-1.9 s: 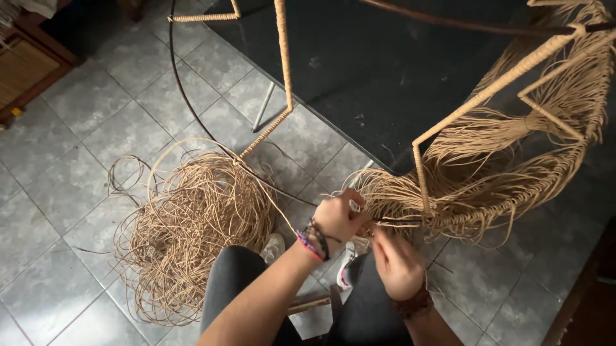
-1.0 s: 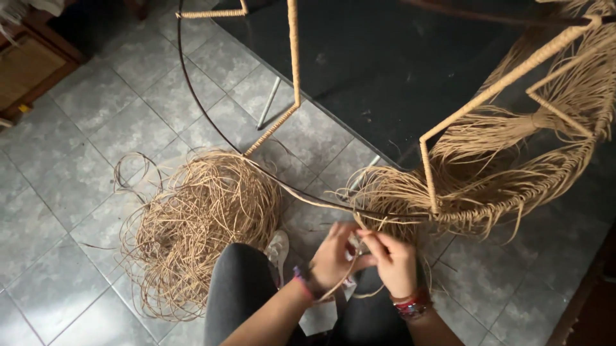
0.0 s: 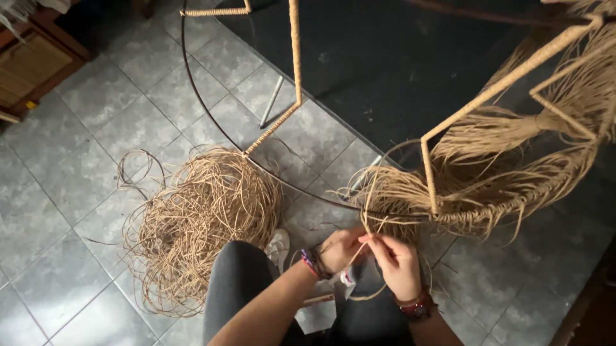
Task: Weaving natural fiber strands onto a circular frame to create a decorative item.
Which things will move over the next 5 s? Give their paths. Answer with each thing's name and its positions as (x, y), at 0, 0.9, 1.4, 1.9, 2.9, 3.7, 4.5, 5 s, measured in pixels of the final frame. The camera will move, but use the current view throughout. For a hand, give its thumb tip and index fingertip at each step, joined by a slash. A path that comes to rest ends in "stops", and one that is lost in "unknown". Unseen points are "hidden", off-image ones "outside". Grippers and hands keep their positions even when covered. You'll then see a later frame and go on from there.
long tan fiber strand: (364, 244) (368, 234) (370, 231) (367, 229) (425, 228) hidden hidden hidden
long tan fiber strand: hidden hidden hidden hidden hidden hidden (238, 210) (256, 257)
left hand: (367, 251)/(363, 250) (368, 238)/(358, 232) (357, 170)/(356, 185) (353, 231)/(349, 228) (426, 226)/(419, 237) (245, 231)/(251, 238) (223, 219)/(250, 218) (191, 230)/(196, 233)
right hand: (372, 242)/(364, 241) (374, 245)/(372, 239) (375, 248)/(366, 246) (371, 250)/(357, 250) (391, 271)/(391, 259) (271, 250)/(261, 233) (237, 199)/(244, 211) (278, 253)/(286, 262)

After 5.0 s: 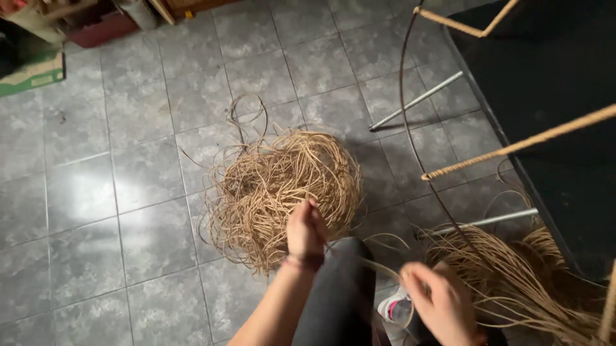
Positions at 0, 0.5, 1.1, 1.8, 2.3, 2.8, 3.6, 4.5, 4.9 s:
long tan fiber strand: (371, 263) (338, 227) (345, 241) (357, 247) (352, 239) (369, 282) (381, 230) (410, 233) (466, 340)
left hand: (309, 202)/(315, 208) (355, 278)/(360, 282) (326, 205)/(353, 217) (376, 255)/(387, 251) (380, 294)/(382, 280) (278, 202)/(286, 207) (378, 250)/(380, 270) (424, 250)/(432, 269) (480, 314)/(494, 314)
right hand: (404, 276)/(407, 288) (328, 225)/(325, 238) (356, 261)/(360, 277) (369, 253)/(368, 244) (358, 239)/(354, 251) (422, 296)/(408, 302) (405, 264)/(390, 260) (429, 343)/(418, 327) outside

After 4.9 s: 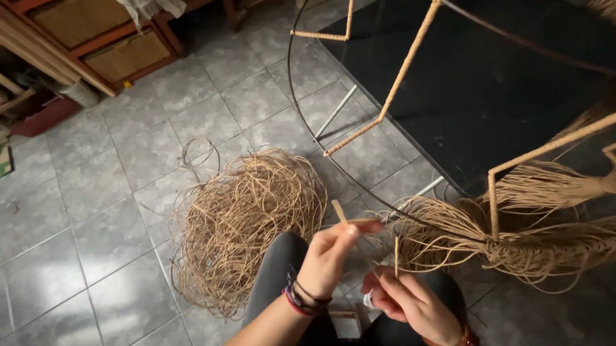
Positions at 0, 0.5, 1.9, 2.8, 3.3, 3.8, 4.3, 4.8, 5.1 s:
long tan fiber strand: (371, 264) (384, 262) (409, 267) (334, 289) (375, 252) (373, 244) (375, 247) (378, 247) (388, 241)
left hand: (359, 232)/(378, 232) (390, 272)/(408, 283) (319, 264)/(317, 232) (406, 316)/(401, 284) (307, 220)/(294, 228) (292, 212)/(282, 219) (301, 212)/(287, 221) (303, 218)/(293, 223) (322, 234)/(305, 230)
right hand: (385, 279)/(367, 285) (377, 292)/(374, 305) (467, 315)/(470, 320) (411, 304)/(414, 309) (451, 300)/(456, 303) (459, 296)/(448, 298) (458, 294)/(459, 291) (467, 292)/(476, 299) (469, 272)/(461, 265)

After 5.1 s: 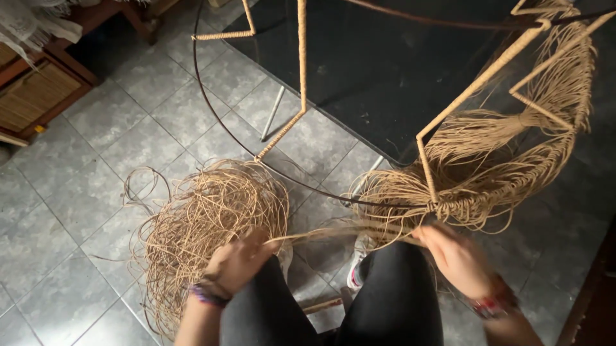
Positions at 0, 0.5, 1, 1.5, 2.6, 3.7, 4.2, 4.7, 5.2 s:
long tan fiber strand: (342, 231) (332, 200) (372, 223) (386, 219) (363, 233) (368, 238) (365, 237) (366, 236) (358, 230)
left hand: (274, 241)/(258, 242) (347, 227)/(351, 201) (363, 246)/(359, 251) (382, 208)/(380, 209) (350, 253)/(356, 256) (375, 269)/(385, 269) (362, 270)/(364, 272) (375, 247)/(376, 247) (352, 281)/(351, 281)
right hand: (422, 239)/(414, 234) (374, 196)/(376, 193) (377, 239)/(368, 233) (390, 235)/(392, 235) (374, 236)/(374, 233) (377, 233)/(372, 234) (373, 234)/(368, 230) (375, 231)/(368, 228) (370, 232)/(367, 228)

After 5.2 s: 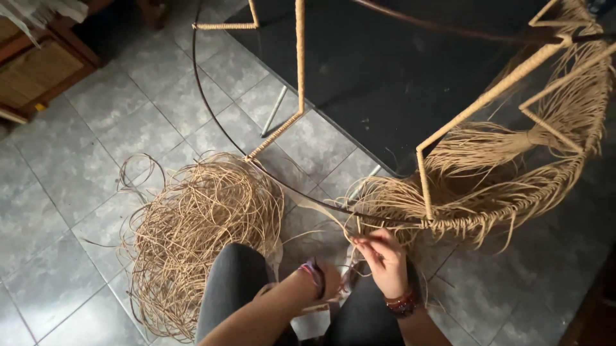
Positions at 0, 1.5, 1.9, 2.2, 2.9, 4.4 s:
long tan fiber strand: (348, 236) (367, 232) (363, 226) (359, 236) (350, 232) (404, 227)
left hand: (338, 287)/(338, 287) (368, 237)/(361, 225) (357, 191)/(354, 194) (355, 180)/(350, 187) (344, 266)/(343, 265) (406, 232)/(401, 212)
right hand: (359, 242)/(356, 237) (369, 241)/(364, 240) (368, 239)/(359, 237) (365, 255)/(353, 259) (352, 252)/(340, 249) (413, 274)/(404, 267)

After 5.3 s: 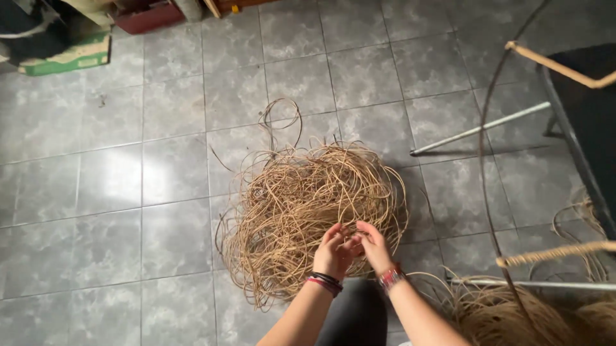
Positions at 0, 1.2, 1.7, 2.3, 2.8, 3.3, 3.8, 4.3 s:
long tan fiber strand: (348, 223) (414, 299) (403, 320) outside outside outside outside (425, 345)
left hand: (342, 237)/(340, 226) (318, 225)/(328, 232) outside (352, 238)/(360, 246) (372, 284)/(385, 306) outside outside (348, 239)/(348, 242)
right hand: (359, 236)/(358, 223) outside outside/(422, 340) outside outside outside outside/(441, 345) outside

